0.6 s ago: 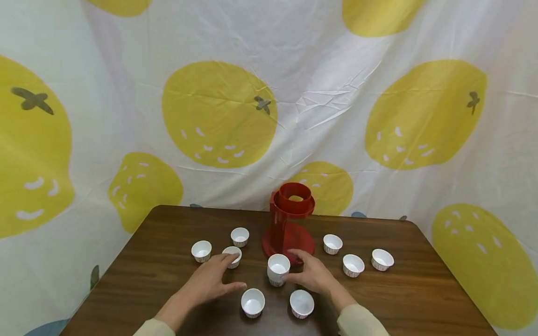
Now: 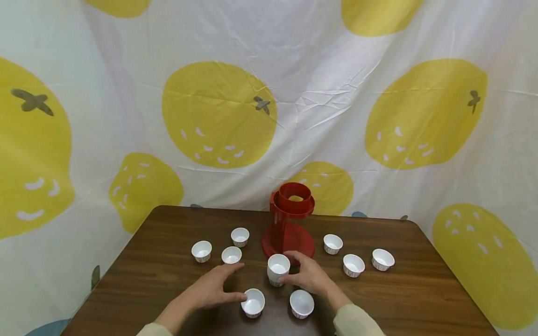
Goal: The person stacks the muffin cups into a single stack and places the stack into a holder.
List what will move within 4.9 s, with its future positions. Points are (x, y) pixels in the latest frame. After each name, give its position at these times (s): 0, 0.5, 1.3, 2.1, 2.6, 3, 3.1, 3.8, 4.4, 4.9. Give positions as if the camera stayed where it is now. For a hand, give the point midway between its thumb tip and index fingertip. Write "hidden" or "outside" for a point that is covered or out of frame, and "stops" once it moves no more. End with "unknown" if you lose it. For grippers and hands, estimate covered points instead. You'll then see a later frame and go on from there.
white muffin cup: (253, 302) (253, 302) (253, 303) (253, 298) (253, 279) (256, 264) (258, 261) (273, 251) (280, 254) (282, 260)
left hand: (250, 272) (251, 279) (256, 292) (256, 291) (256, 273) (259, 258) (260, 256) (273, 246) (280, 250) (282, 255)

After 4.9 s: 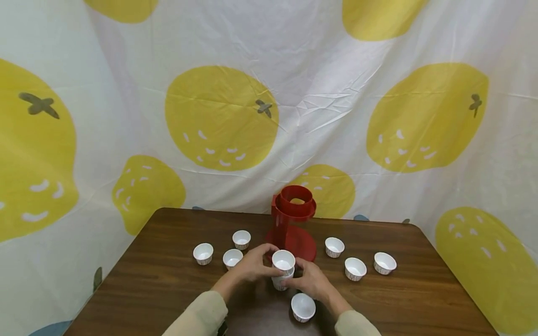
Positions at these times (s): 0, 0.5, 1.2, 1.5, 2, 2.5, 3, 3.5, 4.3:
left hand: (284, 258) (283, 260) (282, 260) (282, 260) (275, 258) (256, 248) (234, 240) (218, 236) (204, 237)

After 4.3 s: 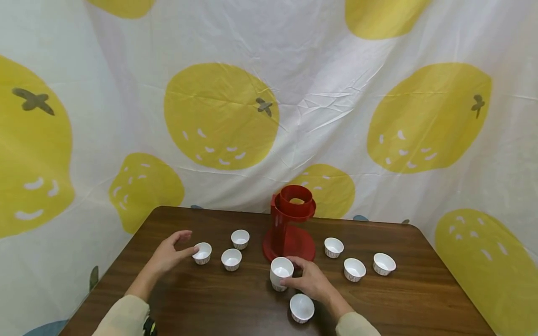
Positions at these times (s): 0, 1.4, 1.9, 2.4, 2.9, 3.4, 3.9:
white muffin cup: (202, 253) (200, 253) (199, 252) (200, 253) (197, 249) (202, 244) (214, 238)
left hand: (203, 236) (209, 248) (208, 247) (208, 248) (205, 245) (211, 240) (222, 233)

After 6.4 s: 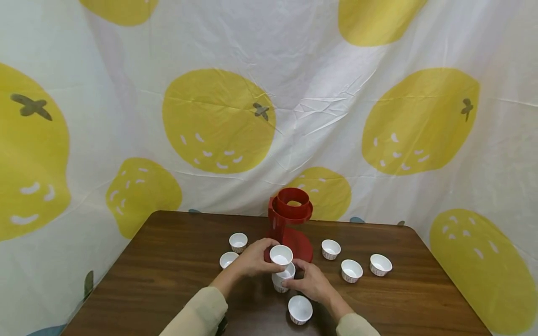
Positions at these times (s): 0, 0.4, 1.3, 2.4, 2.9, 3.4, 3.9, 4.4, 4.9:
white muffin cup: (281, 257) (283, 261) (284, 269) stops
left hand: (284, 252) (286, 256) (285, 261) (265, 252) (254, 243) (238, 242) (230, 247) (230, 254) (234, 257)

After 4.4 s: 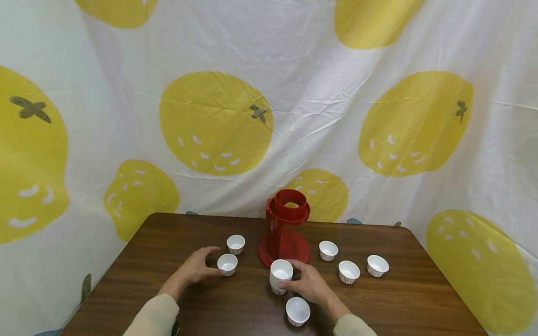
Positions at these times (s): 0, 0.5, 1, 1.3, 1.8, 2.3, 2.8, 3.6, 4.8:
white muffin cup: (227, 264) (227, 265) (227, 264) (228, 263) (228, 258) (234, 254) (243, 253) (255, 250) (276, 254)
left hand: (228, 256) (232, 258) (233, 258) (234, 257) (235, 254) (240, 249) (248, 248) (260, 247) (278, 250)

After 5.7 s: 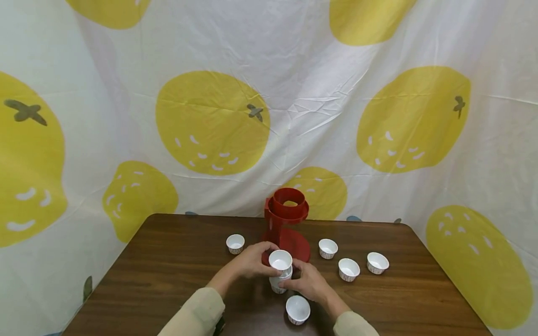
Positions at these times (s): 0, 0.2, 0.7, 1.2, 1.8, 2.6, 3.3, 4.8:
left hand: (282, 257) (282, 258) (283, 263) (280, 263) (267, 258) (246, 246) (236, 240) (241, 239)

